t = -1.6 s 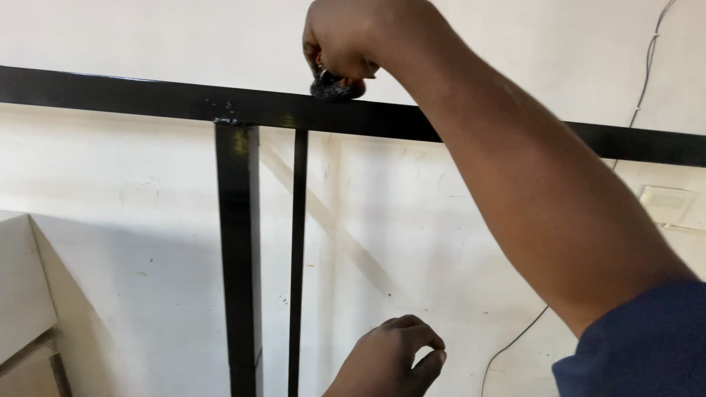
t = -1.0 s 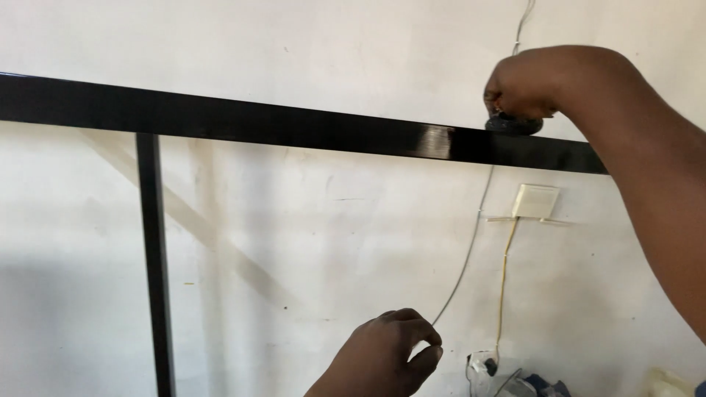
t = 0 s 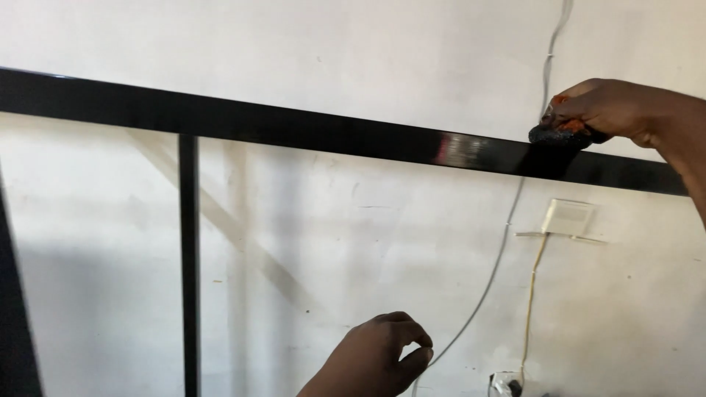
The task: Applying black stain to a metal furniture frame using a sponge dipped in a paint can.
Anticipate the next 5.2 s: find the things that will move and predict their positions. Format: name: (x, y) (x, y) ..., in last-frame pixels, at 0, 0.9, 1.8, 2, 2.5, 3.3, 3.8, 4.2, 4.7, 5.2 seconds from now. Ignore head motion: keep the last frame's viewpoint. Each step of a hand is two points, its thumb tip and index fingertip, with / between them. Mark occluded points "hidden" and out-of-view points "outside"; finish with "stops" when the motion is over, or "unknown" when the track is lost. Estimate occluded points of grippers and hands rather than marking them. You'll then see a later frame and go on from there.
black-stained orange sponge: (563, 133) (29, 49) (521, 131) (625, 148) outside (627, 166) (403, 380) outside outside outside
left hand: (423, 352)/(428, 356) outside outside outside (607, 393)/(602, 390) (532, 391)/(529, 389) outside outside outside outside
right hand: (553, 113)/(563, 126) (12, 32)/(18, 31) (513, 127)/(517, 127) (619, 143)/(636, 123) outside (633, 164)/(641, 168) (402, 354)/(392, 358) outside outside outside

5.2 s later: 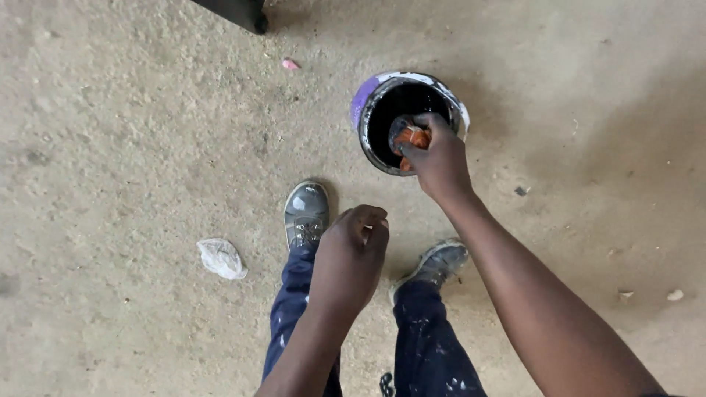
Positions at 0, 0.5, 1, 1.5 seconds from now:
black-stained orange sponge: (406, 138) (398, 115) (398, 118) (384, 127)
left hand: (379, 223)/(384, 213) (346, 229)/(355, 225) (356, 243)/(365, 238) (371, 248)/(379, 243)
right hand: (404, 140)/(412, 122) (398, 113)/(399, 115) (398, 118)/(398, 121) (396, 113)/(397, 116)

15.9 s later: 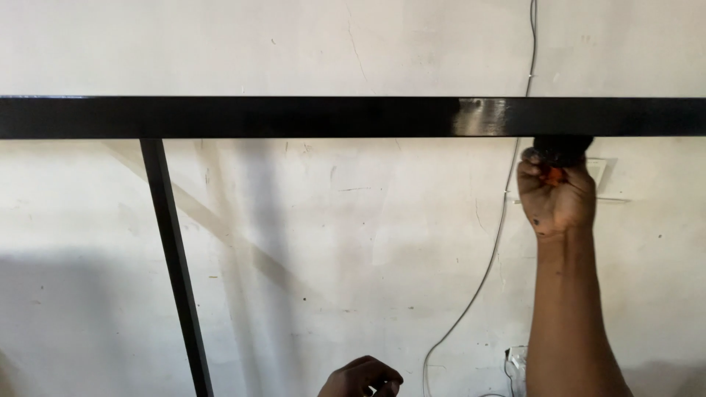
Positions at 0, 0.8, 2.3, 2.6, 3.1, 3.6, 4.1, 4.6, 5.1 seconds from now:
black-stained orange sponge: (559, 154) (196, 152) outside outside outside outside outside outside hidden
left hand: (391, 385)/(399, 385) (220, 369)/(228, 368) outside outside outside outside outside outside unknown
right hand: (556, 156)/(562, 144) (189, 133)/(190, 128) outside outside outside outside outside outside unknown

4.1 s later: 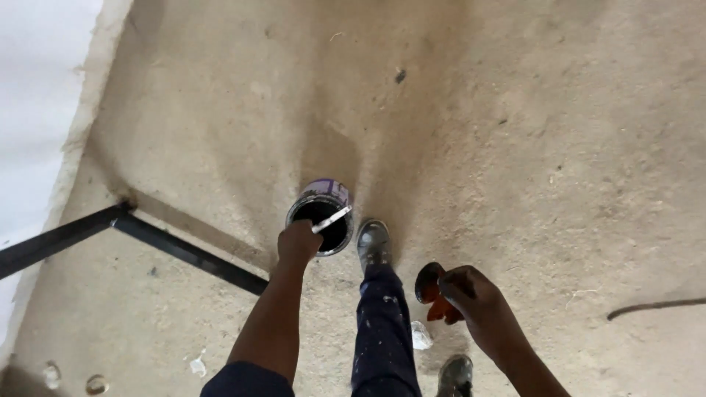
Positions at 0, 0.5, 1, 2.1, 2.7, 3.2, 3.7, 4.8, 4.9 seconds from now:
black-stained orange sponge: (434, 289) (529, 330) outside outside hidden hidden outside outside outside
purple and white paint can: (320, 218) (482, 292) outside outside outside outside outside outside outside
left hand: (316, 237)/(314, 233) (499, 325)/(477, 321) outside unknown
right hand: (443, 285)/(440, 288) (544, 338)/(559, 327) outside outside outside outside outside outside outside

